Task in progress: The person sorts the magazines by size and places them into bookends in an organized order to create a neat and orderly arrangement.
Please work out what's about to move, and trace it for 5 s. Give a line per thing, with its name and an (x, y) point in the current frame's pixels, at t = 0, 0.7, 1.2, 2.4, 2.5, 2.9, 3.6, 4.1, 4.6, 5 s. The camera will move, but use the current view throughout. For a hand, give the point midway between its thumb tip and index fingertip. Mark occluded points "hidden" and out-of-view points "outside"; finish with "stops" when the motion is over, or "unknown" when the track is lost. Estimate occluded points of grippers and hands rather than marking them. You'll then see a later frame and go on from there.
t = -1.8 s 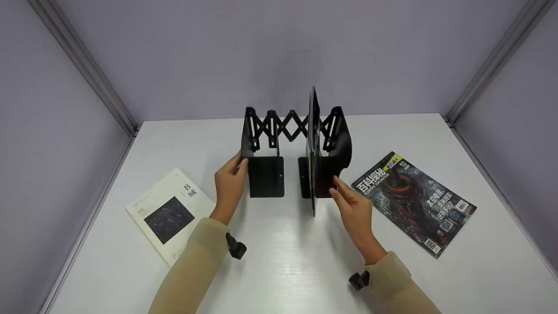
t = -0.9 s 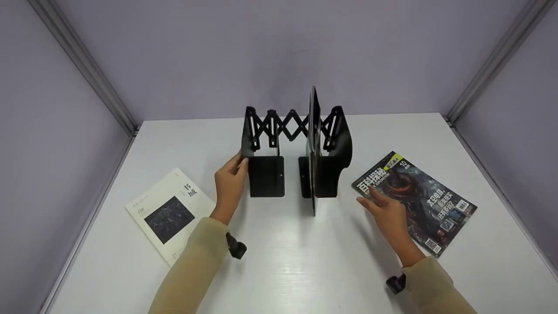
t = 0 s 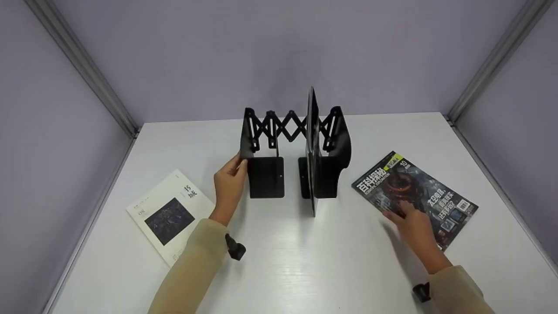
dark-covered magazine with green back: (416, 199) (416, 199) (415, 200) (413, 194) (414, 195) (418, 194) (416, 194) (406, 188) (402, 178) (409, 180)
left hand: (246, 155) (247, 155) (246, 155) (253, 135) stops
right hand: (391, 203) (389, 212) (391, 214) (396, 214) (398, 214) (398, 209) (406, 212) (403, 212) (412, 213) (420, 213)

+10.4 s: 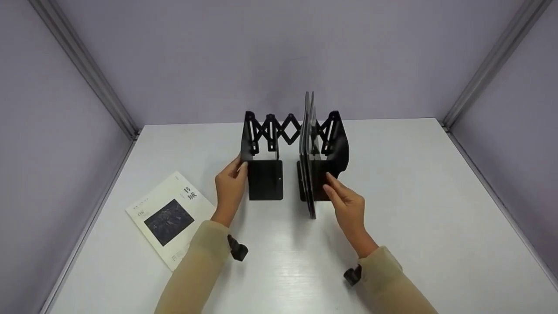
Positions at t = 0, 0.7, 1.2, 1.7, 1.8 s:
right hand: (326, 179) (352, 166) (346, 148) stops

